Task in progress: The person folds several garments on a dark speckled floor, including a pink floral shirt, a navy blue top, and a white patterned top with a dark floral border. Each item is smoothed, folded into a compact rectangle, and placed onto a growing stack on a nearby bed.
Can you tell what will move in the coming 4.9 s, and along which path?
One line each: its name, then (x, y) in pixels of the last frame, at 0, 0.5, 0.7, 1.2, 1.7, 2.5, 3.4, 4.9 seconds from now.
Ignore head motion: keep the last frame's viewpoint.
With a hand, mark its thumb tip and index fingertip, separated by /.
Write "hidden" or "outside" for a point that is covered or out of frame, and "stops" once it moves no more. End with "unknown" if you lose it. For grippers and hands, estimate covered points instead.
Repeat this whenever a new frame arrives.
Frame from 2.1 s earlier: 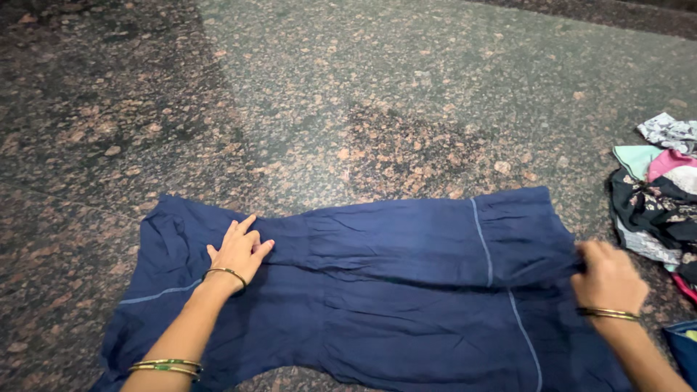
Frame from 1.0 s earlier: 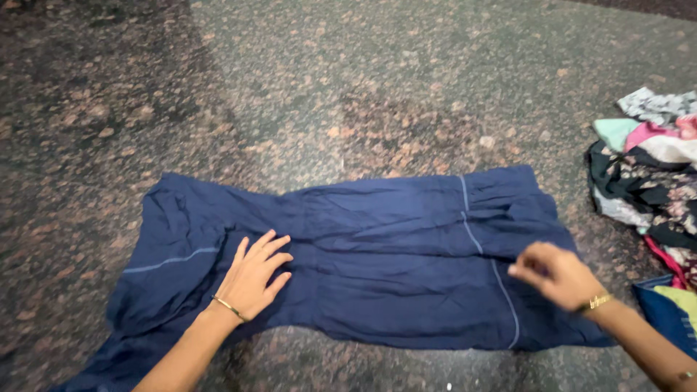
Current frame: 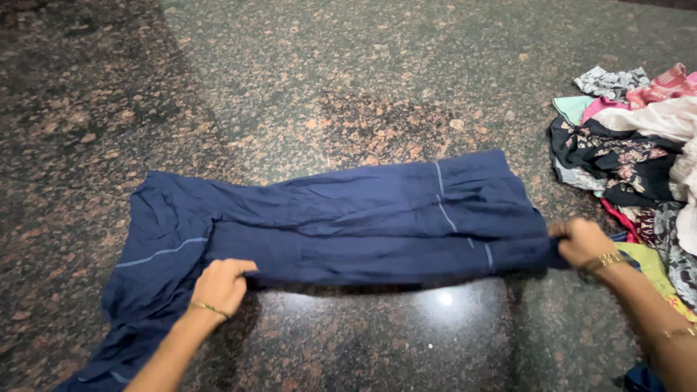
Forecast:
navy blue top: (321, 229) (326, 226) (324, 228) (322, 229) (319, 219) (322, 216) (301, 227) (302, 219)
left hand: (236, 276)/(251, 267) (242, 269)/(243, 267) (242, 268)/(241, 267) (241, 272)/(243, 264) (224, 250)/(233, 246) (209, 285)/(211, 266) (125, 303)/(84, 329) (132, 295)/(127, 274)
right hand: (557, 238)/(546, 226) (455, 231)/(455, 214) (444, 256)/(449, 234) (500, 261)/(497, 241) (518, 195)/(515, 187) (322, 235)/(321, 219) (213, 289)/(195, 293) (236, 237)/(250, 185)

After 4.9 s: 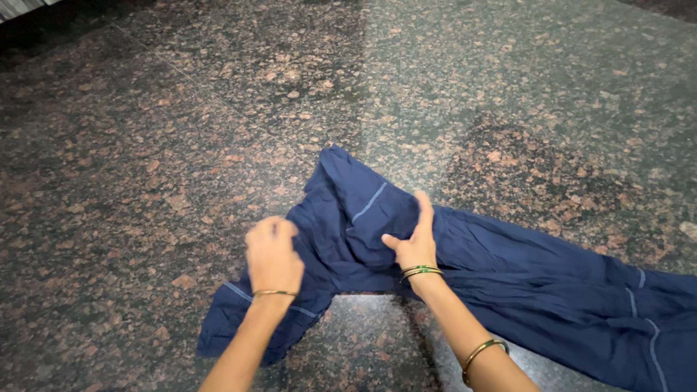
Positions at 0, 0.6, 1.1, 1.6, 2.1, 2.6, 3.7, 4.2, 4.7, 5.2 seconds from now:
navy blue top: (463, 259) (458, 259) (467, 262) (465, 261) (457, 266) (433, 265) (392, 239) (416, 241) (429, 251) (440, 260)
left hand: (287, 250)/(292, 231) (294, 267)/(262, 237) (320, 253)/(313, 223) (269, 295)/(283, 281) (303, 170)/(303, 144) (273, 212)/(269, 227) (283, 186)/(273, 192) (290, 222)/(274, 199) (304, 212)/(315, 210) (311, 205)/(302, 206)
right hand: (386, 241)/(420, 198) (385, 242)/(406, 209) (410, 250)/(414, 227) (418, 299)/(420, 290) (432, 228)/(437, 228) (422, 247)/(431, 238) (355, 151)/(360, 126) (394, 151)/(398, 146) (378, 179)/(371, 169) (446, 227)/(433, 226)

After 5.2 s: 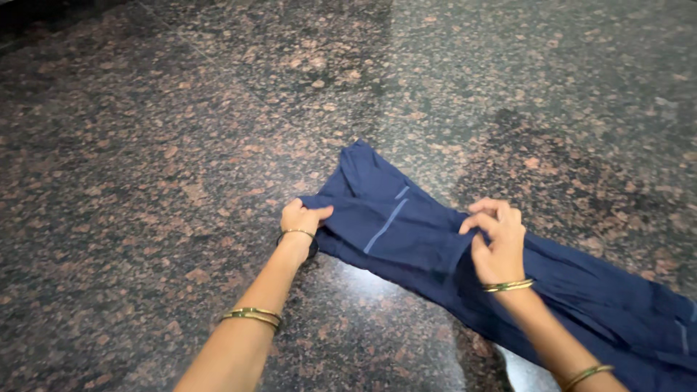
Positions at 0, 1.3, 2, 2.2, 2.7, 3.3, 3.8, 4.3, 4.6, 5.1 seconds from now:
navy blue top: (468, 272) (499, 284) (515, 294) (514, 292) (509, 299) (505, 278) (478, 272) (501, 264) (536, 212) (471, 290)
left hand: (333, 203)/(322, 203) (499, 292)/(505, 258) (529, 278)/(527, 264) (523, 280)/(521, 267) (437, 235)/(436, 234) (408, 218)/(429, 241) (422, 250)/(406, 210) (445, 220)/(460, 252) (428, 182)/(477, 213) (420, 260)/(408, 265)
right hand: (478, 238)/(463, 236) outside (634, 312)/(663, 308) (547, 302)/(590, 296) (664, 364)/(678, 370) (451, 259)/(479, 246) (517, 308)/(535, 280) (538, 302)/(524, 255) (552, 312)/(524, 280) (548, 300)/(555, 281)

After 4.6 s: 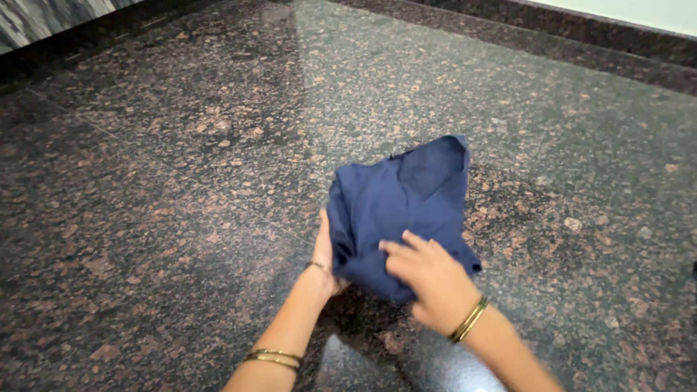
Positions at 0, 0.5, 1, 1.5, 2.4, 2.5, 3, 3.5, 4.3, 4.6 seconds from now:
navy blue top: (401, 218) (382, 298) (374, 299) (375, 301) (374, 302) (375, 302) (375, 301) (382, 334) (465, 342) outside
left hand: (319, 210)/(369, 229) (333, 281)/(325, 289) (325, 294)/(322, 311) (319, 319)/(330, 327) (316, 346)/(304, 336) (332, 325)/(324, 302) (332, 279)/(303, 287) (360, 326)/(359, 323) (426, 335)/(438, 341) outside
right hand: (421, 293)/(395, 273) (442, 290)/(445, 272) (422, 309)/(427, 306) (446, 319)/(435, 327) (437, 328)/(447, 330) (430, 310)/(439, 298) (430, 286)/(442, 279) (415, 336)/(408, 328) outside/(510, 349) outside

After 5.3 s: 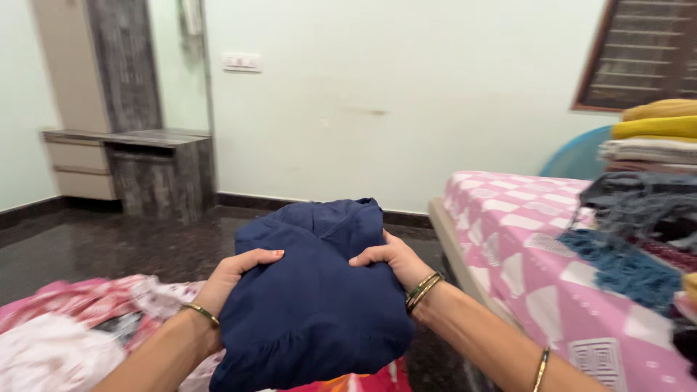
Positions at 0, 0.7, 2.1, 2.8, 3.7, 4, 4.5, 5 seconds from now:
navy blue top: (316, 294) (390, 226) (411, 234) (421, 210) hidden hidden hidden hidden
left hand: (275, 253)/(293, 266) (369, 198)/(379, 210) (386, 205)/(394, 216) (400, 188)/(408, 196) unknown
right hand: (358, 261)/(348, 238) (423, 208)/(421, 188) (454, 220)/(450, 201) (457, 202)/(455, 192) unknown

